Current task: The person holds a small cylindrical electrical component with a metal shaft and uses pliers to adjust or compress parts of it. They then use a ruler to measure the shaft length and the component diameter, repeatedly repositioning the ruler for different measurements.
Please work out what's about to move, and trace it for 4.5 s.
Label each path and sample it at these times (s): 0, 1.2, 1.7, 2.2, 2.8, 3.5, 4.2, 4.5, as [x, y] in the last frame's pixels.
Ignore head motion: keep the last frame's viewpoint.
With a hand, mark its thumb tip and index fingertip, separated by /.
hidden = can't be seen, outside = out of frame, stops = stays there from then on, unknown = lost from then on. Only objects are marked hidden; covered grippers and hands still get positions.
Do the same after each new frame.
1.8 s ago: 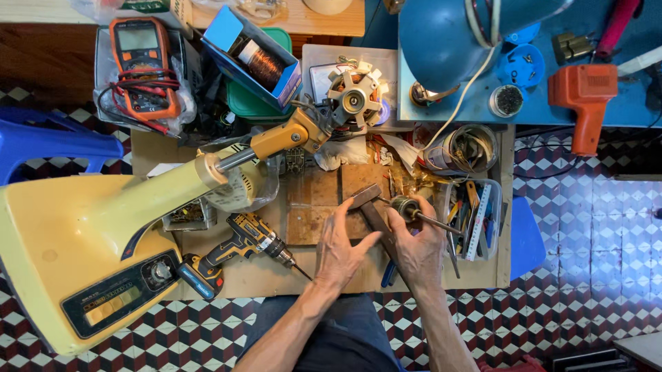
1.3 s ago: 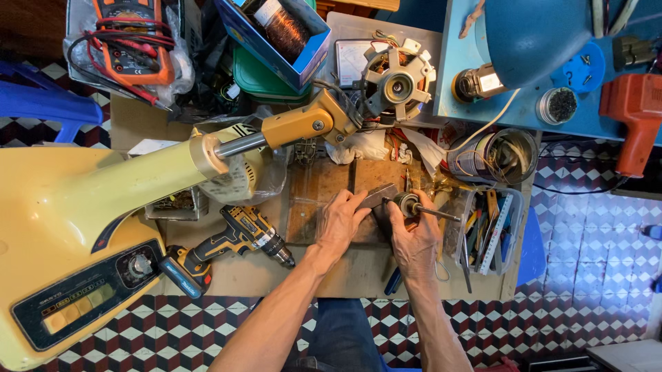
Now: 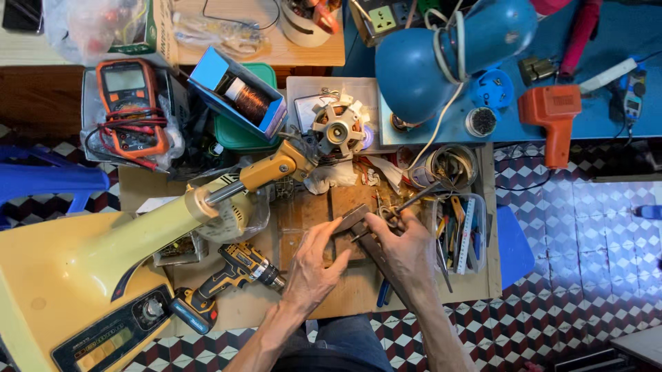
cylindrical motor rotor with metal shaft: [390, 217] [361, 211] [362, 210] [350, 212] [334, 210] [330, 211] stops
white measuring tape strip ruler: [467, 235] [466, 234] [474, 226] [453, 219] [411, 216] [400, 214] stops
left hand: [346, 253]/[337, 217] [369, 222]/[356, 197] [363, 222]/[363, 195] [364, 220]/[347, 200] [333, 208]/[339, 210] [332, 207]/[328, 210] stops
right hand: [374, 219]/[388, 224] [460, 227]/[471, 228] [471, 238]/[477, 240] [456, 218]/[458, 214] [418, 216]/[418, 209] [408, 213]/[406, 209] stops

